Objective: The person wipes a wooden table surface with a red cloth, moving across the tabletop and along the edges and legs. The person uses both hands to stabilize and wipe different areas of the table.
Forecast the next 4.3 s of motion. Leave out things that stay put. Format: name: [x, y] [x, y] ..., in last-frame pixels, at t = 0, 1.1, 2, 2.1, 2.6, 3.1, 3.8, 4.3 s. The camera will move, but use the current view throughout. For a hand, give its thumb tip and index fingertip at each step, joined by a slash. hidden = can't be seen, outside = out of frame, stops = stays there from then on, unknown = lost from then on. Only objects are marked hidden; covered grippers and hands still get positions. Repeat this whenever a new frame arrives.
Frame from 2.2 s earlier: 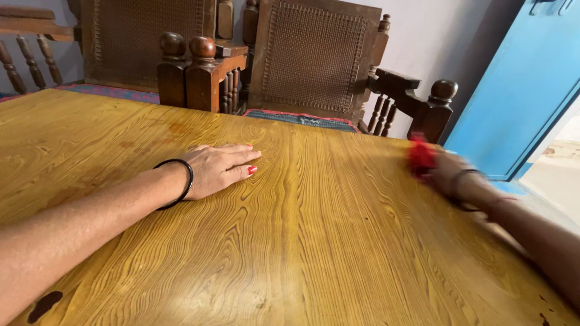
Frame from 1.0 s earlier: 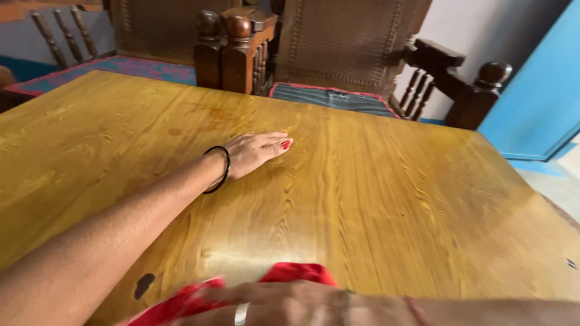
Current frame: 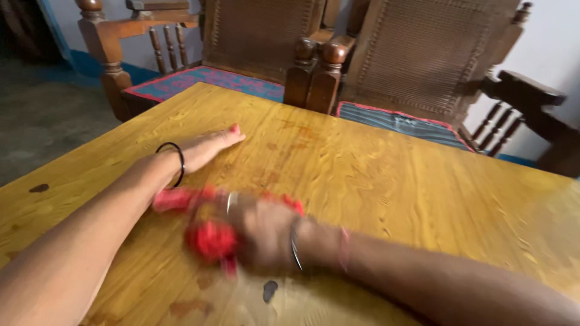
red cloth: [216, 231] [165, 185] [306, 140] [290, 119] [306, 138] [291, 118] [217, 109] [280, 212]
left hand: [236, 135]/[243, 136] [194, 103]/[192, 112] [214, 136]/[190, 114] [213, 136]/[189, 115] [216, 137]/[193, 114] [213, 135]/[192, 113] [211, 128]/[186, 112] [189, 116]/[173, 110]
right hand: [237, 253]/[204, 226] [181, 203]/[171, 179] [314, 151]/[310, 146] [299, 128]/[297, 125] [313, 145]/[306, 136] [300, 127]/[298, 121] [218, 120]/[212, 112] [302, 228]/[252, 202]

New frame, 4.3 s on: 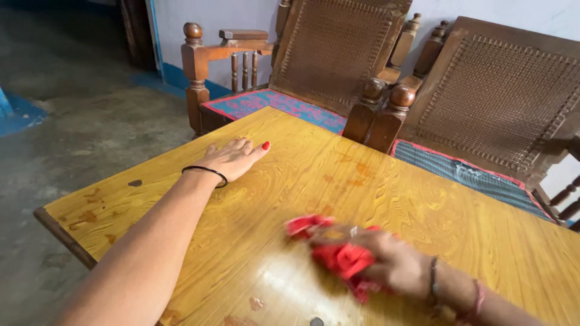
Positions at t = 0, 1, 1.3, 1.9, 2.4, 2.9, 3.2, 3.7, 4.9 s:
red cloth: [343, 255] [256, 230] [404, 264] [227, 129] [327, 257] [489, 206] [342, 160] [542, 246] outside
left hand: [266, 149]/[250, 139] [257, 130]/[248, 132] [257, 140]/[248, 143] [275, 136]/[248, 114] [305, 166]/[280, 151] [343, 180]/[326, 155] [344, 167]/[328, 153] [339, 182]/[322, 156] [334, 182]/[327, 158]
right hand: [362, 276]/[318, 241] [278, 246]/[248, 214] [418, 286]/[386, 246] [247, 125]/[242, 118] [336, 277]/[307, 237] [480, 218]/[480, 220] [342, 175]/[343, 175] [534, 268]/[541, 270] outside

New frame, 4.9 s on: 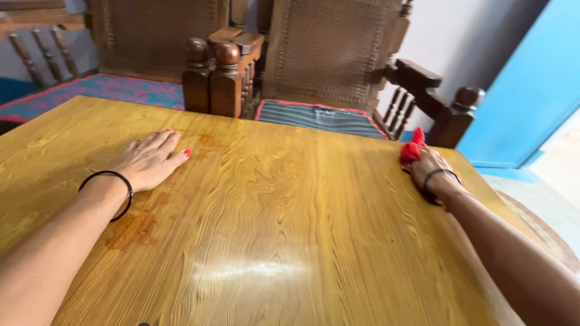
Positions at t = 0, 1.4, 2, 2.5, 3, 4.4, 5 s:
red cloth: [412, 150] [507, 245] [451, 144] [542, 255] [460, 155] [453, 150] outside
left hand: [188, 156]/[176, 132] [361, 173]/[342, 146] [392, 186]/[377, 156] [392, 188]/[375, 156] [395, 184]/[377, 154] stops
right hand: [405, 162]/[408, 158] [507, 262]/[510, 241] [444, 152]/[461, 143] [530, 268]/[546, 250] [457, 166]/[470, 149] [454, 159]/[460, 167] [578, 288]/[566, 282]

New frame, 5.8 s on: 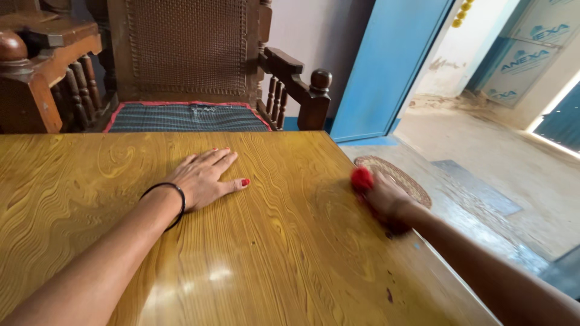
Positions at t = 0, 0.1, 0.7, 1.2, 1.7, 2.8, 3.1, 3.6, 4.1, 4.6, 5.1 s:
red cloth: [362, 180] [395, 217] [319, 146] [227, 130] [112, 165] outside [84, 236] [90, 132] outside [94, 157] outside
left hand: [245, 182]/[232, 151] [246, 183]/[232, 152] [247, 181]/[235, 152] [220, 139]/[199, 113] [33, 118]/[9, 109] outside outside outside outside outside outside
right hand: [358, 194]/[369, 186] [392, 233]/[404, 221] [328, 160]/[318, 138] [238, 140]/[236, 128] [58, 192]/[45, 184] outside [118, 241]/[73, 216] [92, 149]/[100, 149] outside [102, 162]/[85, 162] outside

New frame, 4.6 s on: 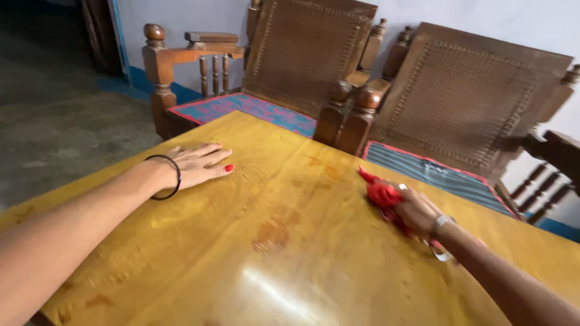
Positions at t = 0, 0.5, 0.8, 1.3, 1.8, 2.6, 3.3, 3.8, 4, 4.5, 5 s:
red cloth: [383, 196] [246, 114] [244, 156] outside [376, 161] [452, 285] [272, 202] [488, 297] [440, 198] [247, 219] [470, 273]
left hand: [229, 171]/[226, 151] [227, 161]/[222, 143] [215, 146]/[217, 133] [256, 175]/[247, 160] [269, 180]/[263, 154] [269, 172]/[264, 149] [257, 168]/[265, 151] [256, 173]/[257, 150] [262, 173]/[264, 150] [258, 165]/[266, 153] [293, 193]/[290, 165]
right hand: [389, 202]/[374, 195] [248, 122]/[244, 116] [188, 144]/[185, 130] outside/[213, 310] [374, 173]/[370, 176] [485, 283]/[442, 266] [287, 219]/[272, 192] [486, 313]/[463, 282] [446, 212]/[441, 214] [259, 237]/[242, 205] [483, 293]/[460, 272]

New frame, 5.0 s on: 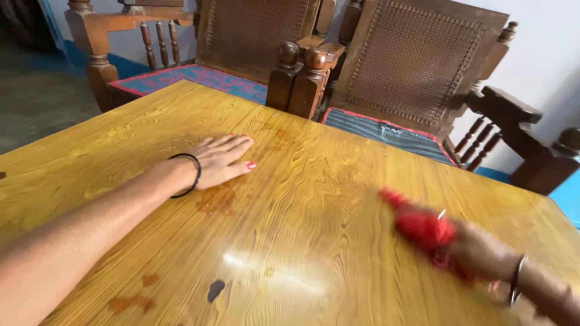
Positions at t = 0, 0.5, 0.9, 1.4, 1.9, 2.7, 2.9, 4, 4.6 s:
red cloth: [423, 229] [286, 148] outside [388, 148] [215, 222] [351, 137] [279, 128] [405, 153] outside
left hand: [251, 166]/[248, 138] [256, 151]/[256, 137] [253, 154]/[251, 140] [259, 153]/[258, 132] [239, 126]/[240, 110] [259, 150]/[252, 126] [251, 133]/[238, 112] [376, 176]/[364, 153] [377, 182]/[366, 159]
right hand: [435, 247]/[415, 229] [291, 161]/[281, 147] outside [394, 157]/[401, 165] [217, 241]/[194, 197] [360, 149]/[353, 148] [283, 136]/[274, 133] [411, 167]/[411, 167] outside

